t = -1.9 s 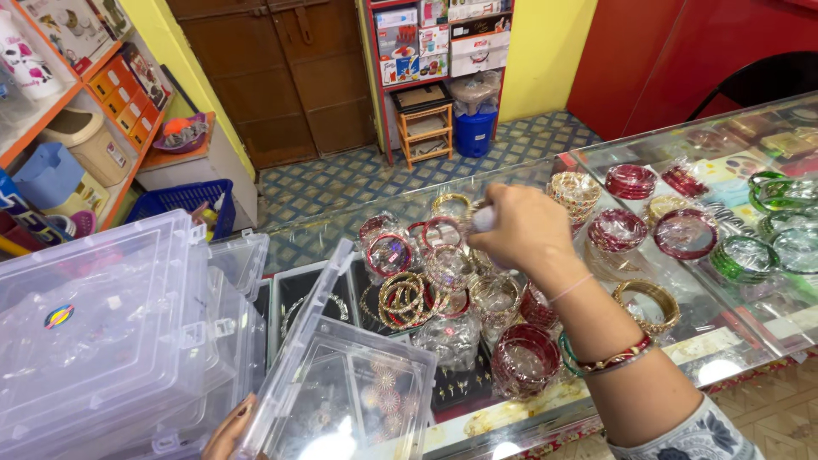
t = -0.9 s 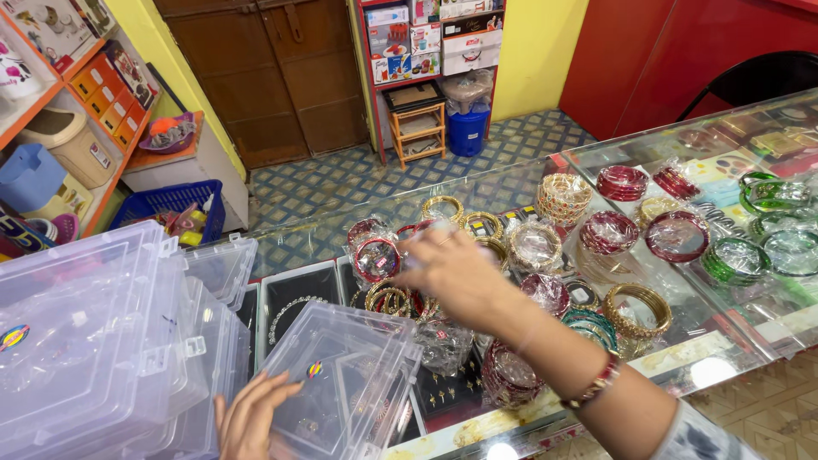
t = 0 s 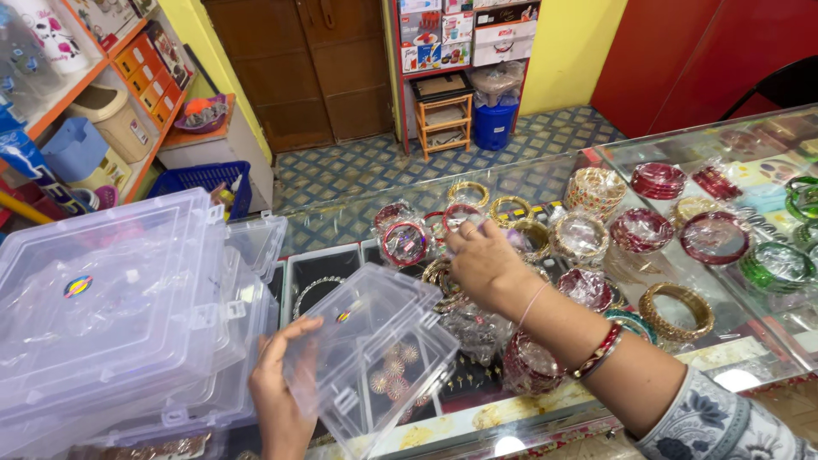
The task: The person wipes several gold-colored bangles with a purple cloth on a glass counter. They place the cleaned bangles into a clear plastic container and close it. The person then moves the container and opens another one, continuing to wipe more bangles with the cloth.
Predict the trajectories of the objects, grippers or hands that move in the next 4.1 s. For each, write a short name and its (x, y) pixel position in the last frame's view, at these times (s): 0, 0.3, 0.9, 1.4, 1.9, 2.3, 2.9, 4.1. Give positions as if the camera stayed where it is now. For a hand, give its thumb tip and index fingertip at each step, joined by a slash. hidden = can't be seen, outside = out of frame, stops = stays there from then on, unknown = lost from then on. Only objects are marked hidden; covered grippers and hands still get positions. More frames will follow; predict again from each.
small clear plastic hinged box: (373, 358) (369, 350) (345, 322) (349, 313) (343, 304) (350, 299) (341, 294) (341, 306)
purple cloth: (476, 227) (474, 253) (384, 334) (334, 323) (354, 316) (370, 310) (350, 402) (341, 218)
left hand: (310, 344)/(313, 323) (315, 338)/(297, 285) (291, 307)/(283, 291) (290, 302)/(291, 297) (293, 301)/(292, 299) (308, 300)/(287, 293) (320, 301)/(285, 298) (315, 309)/(295, 303)
right hand: (472, 277)/(465, 275) (488, 260)/(476, 227) (389, 370)/(379, 325) (321, 380)/(316, 358) (400, 367)/(391, 361) (353, 353)/(333, 332) (365, 416)/(343, 420) (352, 247)/(340, 220)

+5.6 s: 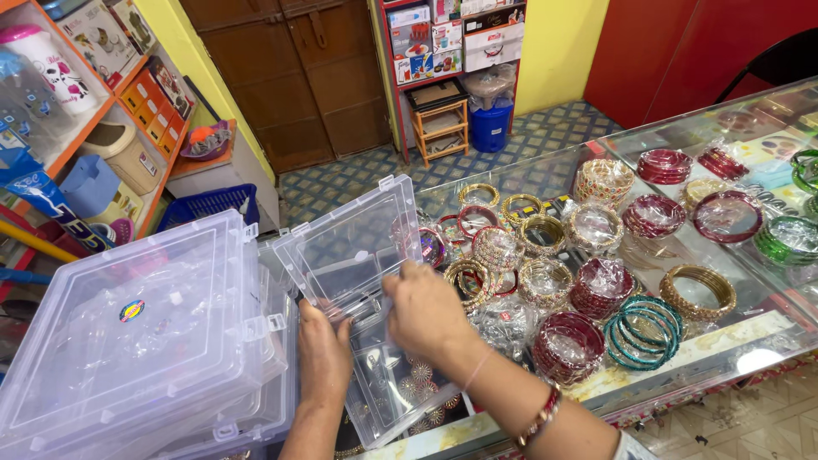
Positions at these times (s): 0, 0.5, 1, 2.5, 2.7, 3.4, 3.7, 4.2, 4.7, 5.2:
small clear plastic hinged box: (371, 300) (375, 300) (376, 301) (381, 310) (380, 313) (383, 313) (380, 309) (385, 300) (382, 302) (390, 286)
purple cloth: hidden (397, 332) hidden (581, 276) stops
left hand: (346, 320)/(322, 307) (348, 321)/(321, 309) (345, 317)/(316, 304) (318, 303)/(310, 308) (310, 299)/(316, 301) (344, 315)/(300, 311) (365, 326)/(305, 309) (384, 323)/(346, 290) (384, 325)/(358, 287) (396, 293)/(368, 266)
right hand: (402, 309)/(396, 296) (387, 384)/(379, 348) (412, 390)/(430, 372) (470, 300)/(472, 261) (441, 326)/(431, 278) (455, 326)/(422, 281) (455, 292)/(434, 253) (441, 260)/(416, 215) (445, 251)/(435, 229) (454, 241)/(460, 218)

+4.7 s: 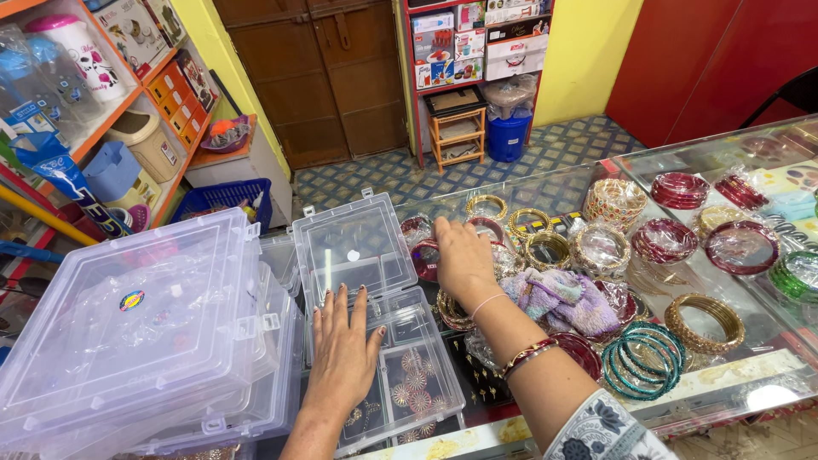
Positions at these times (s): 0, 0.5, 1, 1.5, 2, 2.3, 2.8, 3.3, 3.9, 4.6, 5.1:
purple cloth: (560, 300) (560, 300) (527, 296) (525, 253) (418, 318) (419, 309) (462, 283) (443, 292) (459, 311) (421, 316) (412, 354)
red bangle set in plastic wrap: (427, 258) (441, 247) (441, 285) (423, 303) (378, 310) (394, 325) (422, 351) (398, 368) (384, 344) (378, 341) (381, 336)
left hand: (380, 328)/(358, 287) (394, 297)/(369, 268) (419, 290)/(426, 281) (372, 292)/(416, 277) (340, 312)/(395, 307) (341, 315)/(385, 296) (379, 331)/(401, 309) (354, 339)/(394, 323) (315, 334)/(359, 317) (340, 326)/(405, 309) (338, 325)/(389, 301)
right hand: (448, 258)/(440, 235) (457, 249)/(465, 227) (519, 313)/(522, 261) (548, 268)/(534, 236) (398, 349)/(373, 321) (391, 353)/(389, 314) (427, 307)/(423, 289) (401, 353)/(399, 316) (400, 356)/(430, 328) (397, 388)/(394, 320) (417, 428)/(407, 406)

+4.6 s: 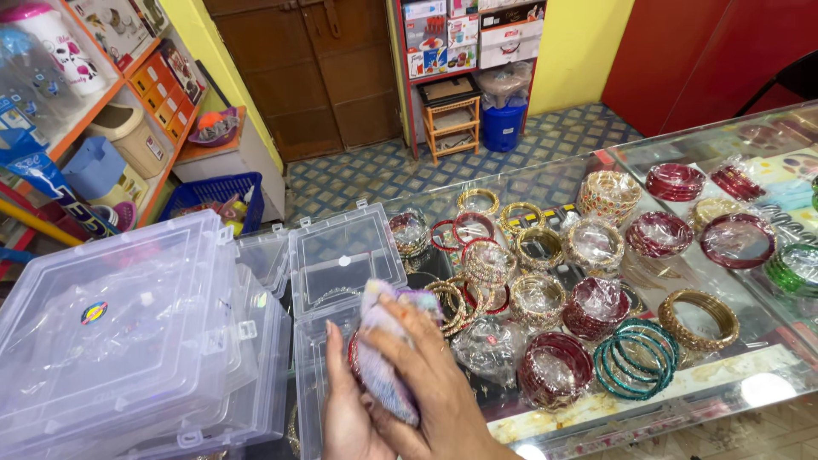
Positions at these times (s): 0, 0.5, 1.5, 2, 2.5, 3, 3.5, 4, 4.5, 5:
purple cloth: (387, 348) (389, 377) (434, 361) (449, 337) (443, 349) (444, 384) (434, 409) outside (440, 409) (453, 347)
red bangle set in plastic wrap: (359, 355) (364, 348) (393, 371) (403, 345) (393, 330) (399, 387) (377, 413) (350, 402) (370, 405) (402, 386)
left hand: (326, 332)/(395, 313) (324, 332)/(377, 305) (361, 345)/(391, 301) (408, 349)/(400, 317) (373, 336)/(365, 303) (389, 379)/(393, 348) (372, 411)/(366, 378) (333, 379)/(343, 354) (358, 380)/(365, 359) (401, 377)/(389, 329)
right hand: (385, 399)/(379, 329) (406, 442)/(395, 419) (413, 369)/(414, 321) (438, 356)/(436, 303) (420, 372)/(466, 316) (421, 393)/(446, 333) (404, 430)/(431, 377) outside/(402, 434) (413, 422)/(437, 378) (444, 364)/(455, 316)

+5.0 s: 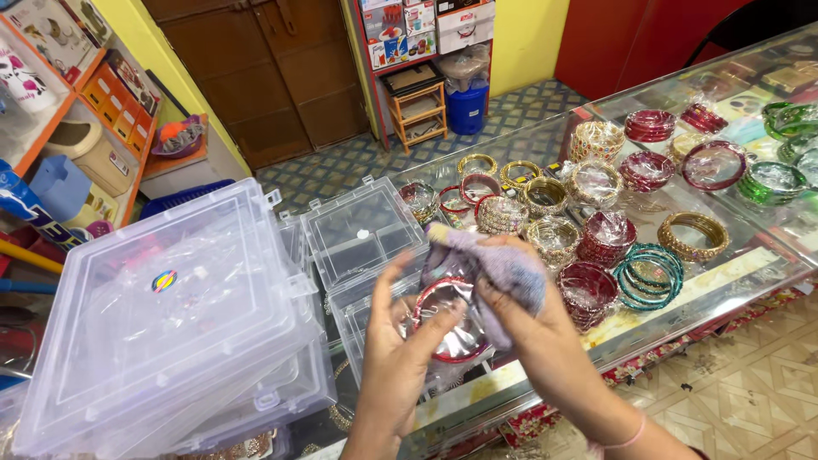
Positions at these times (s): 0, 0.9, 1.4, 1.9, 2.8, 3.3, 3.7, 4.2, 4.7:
purple cloth: (492, 275) (498, 296) (534, 277) (460, 309) (442, 336) (451, 327) (457, 329) (516, 297) (472, 332)
red bangle set in plastic wrap: (450, 319) (437, 313) (417, 313) (429, 349) (407, 362) (403, 346) (415, 350) (392, 319) (423, 305)
left hand: (450, 309)/(427, 274) (434, 296)/(434, 288) (404, 302)/(433, 289) (423, 328)/(459, 330) (371, 310)/(434, 296) (372, 326)/(424, 306) (370, 323)/(429, 308) (374, 315)/(388, 297) (418, 321)/(395, 299)
right hand: (487, 290)/(489, 248) (485, 293)/(485, 269) (504, 289)/(510, 241) (458, 334)/(453, 281) (465, 386)/(436, 356) (477, 378)/(449, 325) (494, 374)/(452, 323) (534, 308)/(509, 287) (479, 359)/(467, 320)

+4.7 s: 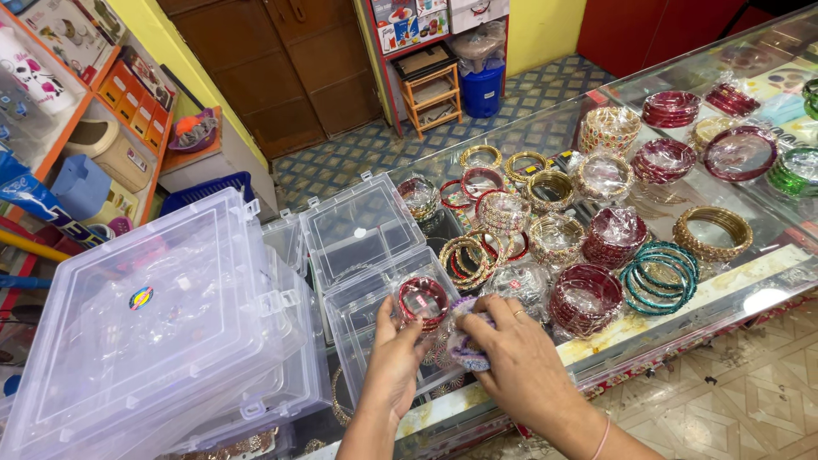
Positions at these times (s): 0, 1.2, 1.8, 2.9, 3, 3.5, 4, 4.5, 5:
purple cloth: (468, 335) (470, 336) (472, 331) (489, 335) (478, 323) (468, 314) (467, 251) (496, 273) (496, 273)
red bangle set in plastic wrap: (423, 303) (374, 308) (362, 308) (355, 309) stops
left hand: (417, 320)/(396, 296) (398, 339)/(406, 307) (432, 339)/(389, 299) (421, 339)/(406, 292) (428, 304)/(422, 263) (454, 205)/(464, 174) (466, 186)/(457, 161) (456, 182)/(451, 163) (468, 184)/(453, 164)
right hand: (475, 364)/(463, 323) (462, 360)/(463, 322) (469, 362)/(465, 318) (484, 354)/(480, 315) (472, 352)/(472, 308) (468, 327)/(463, 302) (480, 279)/(465, 239) (500, 221)/(498, 197) (492, 231)/(496, 204)

